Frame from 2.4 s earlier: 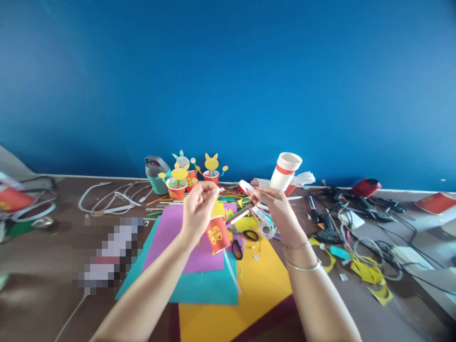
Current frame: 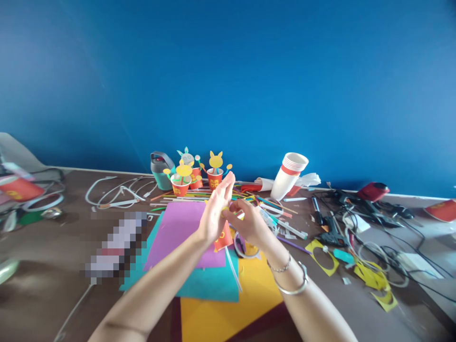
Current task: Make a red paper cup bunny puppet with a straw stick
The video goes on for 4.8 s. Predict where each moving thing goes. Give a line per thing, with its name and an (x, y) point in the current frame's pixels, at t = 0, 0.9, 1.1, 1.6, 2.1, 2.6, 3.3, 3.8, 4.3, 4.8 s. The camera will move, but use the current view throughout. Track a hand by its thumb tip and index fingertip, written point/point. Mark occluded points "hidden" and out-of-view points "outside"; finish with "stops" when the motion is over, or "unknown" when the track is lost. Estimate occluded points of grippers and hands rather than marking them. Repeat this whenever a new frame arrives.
small yellow paper circle: (226, 209) (240, 199) (240, 197) (237, 197) (237, 197) (237, 198) (238, 197) (238, 198) (236, 198) (242, 196)
left hand: (219, 187)/(234, 176) (244, 197)/(238, 204) (243, 200)/(239, 201) (238, 203)/(237, 204) (238, 203)/(238, 206) (237, 202)/(236, 206) (235, 200)/(236, 205) (236, 201)/(237, 208) (234, 199)/(235, 202) (236, 203)/(238, 204)
right hand: (225, 210)/(231, 214) (243, 196)/(242, 201) (243, 194)/(241, 197) (240, 198)/(237, 201) (242, 196)/(239, 194) (240, 198)/(242, 204) (241, 198)/(238, 201) (243, 199)/(239, 202) (253, 192)/(254, 203) (245, 193)/(245, 201)

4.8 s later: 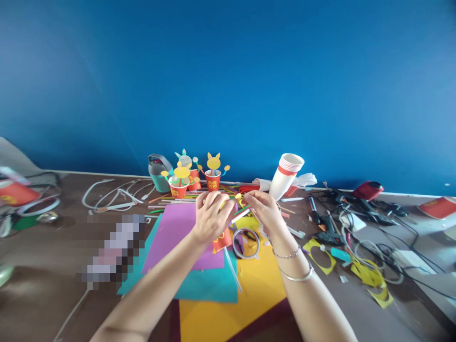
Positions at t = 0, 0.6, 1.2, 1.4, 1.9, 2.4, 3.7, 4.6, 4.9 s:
small yellow paper circle: (239, 197) (239, 197) (235, 196) (239, 199) (240, 201) (235, 195) (234, 193) (223, 187) (230, 191)
small teal stapler: hidden hidden hidden hidden (262, 215) (255, 202) (248, 198) (257, 205) (273, 222)
left hand: (233, 204)/(235, 205) (235, 206)/(237, 202) (234, 194)/(232, 200) (239, 200)/(235, 206) (241, 202)/(235, 206) (235, 196)/(231, 202) (236, 195)/(230, 199) (224, 187)/(218, 193) (229, 193)/(226, 196)
right hand: (242, 194)/(242, 202) (244, 196)/(244, 203) (237, 200)/(239, 203) (242, 199)/(244, 202) (253, 197)/(251, 203) (257, 206)/(259, 205) (245, 202)/(247, 197) (263, 214)/(260, 211) (235, 194)/(233, 200)

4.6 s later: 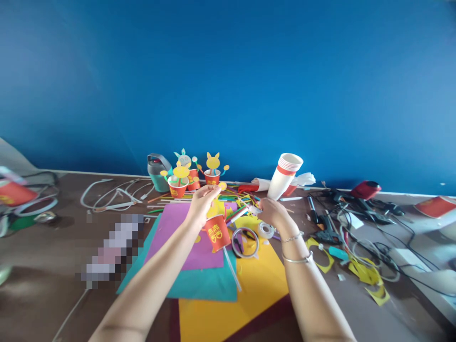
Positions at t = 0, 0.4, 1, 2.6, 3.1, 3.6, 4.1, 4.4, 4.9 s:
red paper cup bunny puppet with straw: (218, 233) (218, 233) (218, 233) (218, 237) (218, 236) (219, 235) (220, 231) (225, 217) (227, 193)
small yellow paper circle: (222, 186) (229, 190) (228, 204) (235, 210) (234, 209) (233, 208) (233, 206) (232, 198) (247, 175)
small teal stapler: (256, 204) (270, 221) stops
left hand: (224, 187)/(218, 193) (229, 192)/(226, 196) (223, 211)/(223, 214) (231, 221)/(230, 222) (232, 220)/(231, 221) (232, 218)/(230, 217) (230, 212)/(230, 212) (230, 201)/(228, 202) (225, 191)/(208, 176)
right hand: (262, 213)/(259, 211) (235, 194)/(233, 200) (229, 205)/(232, 210) (237, 214)/(238, 215) (234, 215)/(237, 209) (233, 211)/(236, 204) (233, 221)/(235, 221) (223, 226)/(225, 218) (231, 200)/(229, 193)

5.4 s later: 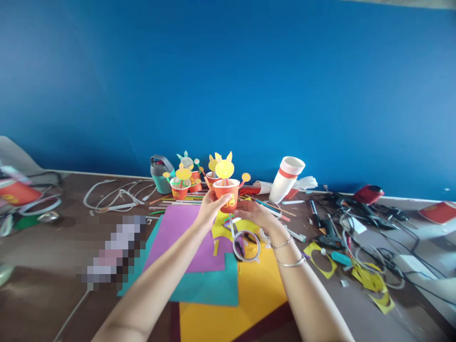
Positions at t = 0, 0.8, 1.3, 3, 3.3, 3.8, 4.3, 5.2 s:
red paper cup bunny puppet with straw: (227, 196) (239, 204) (239, 204) (224, 217) (224, 218) (229, 217) stops
white double-sided tape roll: (247, 246) (247, 246) (247, 246) (247, 246) (247, 246) (247, 246) (244, 246) (243, 195)
small yellow paper circle: (246, 177) (259, 188) (259, 186) hidden hidden hidden hidden hidden
left hand: (232, 193)/(228, 189) (241, 204)/(240, 195) (238, 201)/(237, 196) (223, 211)/(210, 205) (224, 216)/(215, 209) (216, 204)/(213, 201) (222, 203)/(220, 199) (237, 203)/(241, 189)
right hand: (232, 211)/(228, 208) (253, 188)/(253, 190) (255, 187)/(253, 187) (264, 225)/(264, 223) (270, 218)/(267, 219) (274, 208)/(275, 212) (243, 258)/(244, 253) (242, 207)/(240, 205)

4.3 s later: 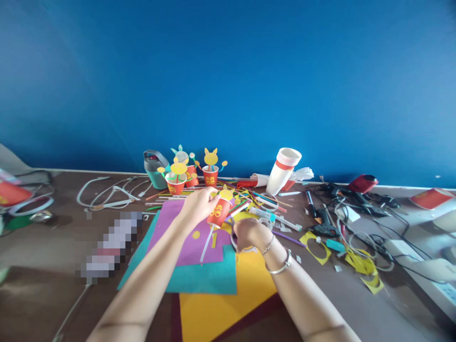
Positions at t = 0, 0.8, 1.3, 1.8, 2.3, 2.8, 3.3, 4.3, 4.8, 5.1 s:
white double-sided tape roll: (242, 237) (238, 188) (233, 197) (238, 192) (238, 189) (231, 191) (233, 191) (246, 228) (247, 234) (247, 234)
left hand: (218, 196)/(217, 193) (233, 196)/(237, 182) (228, 197)/(234, 190) (230, 194)/(235, 183) (234, 196)/(236, 191) (229, 190)/(228, 195) (230, 193)/(229, 198) (220, 187)/(219, 188) (227, 199)/(225, 207) (198, 209)/(199, 208)
right hand: (241, 249)/(241, 244) (238, 200)/(236, 198) (236, 207)/(232, 197) unknown

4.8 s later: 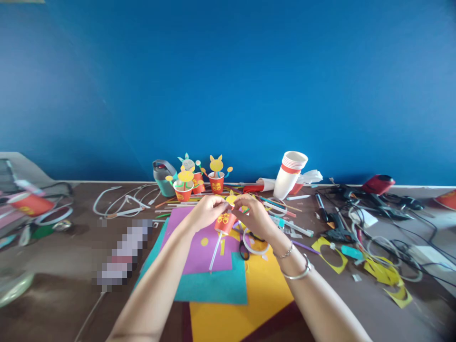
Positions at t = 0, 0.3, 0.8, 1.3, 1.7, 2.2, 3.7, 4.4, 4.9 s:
small yellow paper circle: (204, 241) (204, 241) (204, 243) (217, 221) (232, 197) (237, 196) stops
left hand: (234, 205)/(232, 213) (206, 215)/(207, 214) (203, 245)/(206, 231) (220, 213)/(218, 210) (234, 202)/(234, 199) (239, 198)/(239, 198) (242, 200)/(238, 204) (240, 199)/(239, 202) (237, 200)/(240, 202)
right hand: (234, 209)/(234, 213) (236, 210)/(238, 215) (237, 212)/(240, 216) (234, 209)/(237, 214) (238, 202)/(241, 207) (243, 198)/(244, 202) (239, 200)/(242, 206) (243, 197)/(240, 201) (241, 198)/(236, 200)

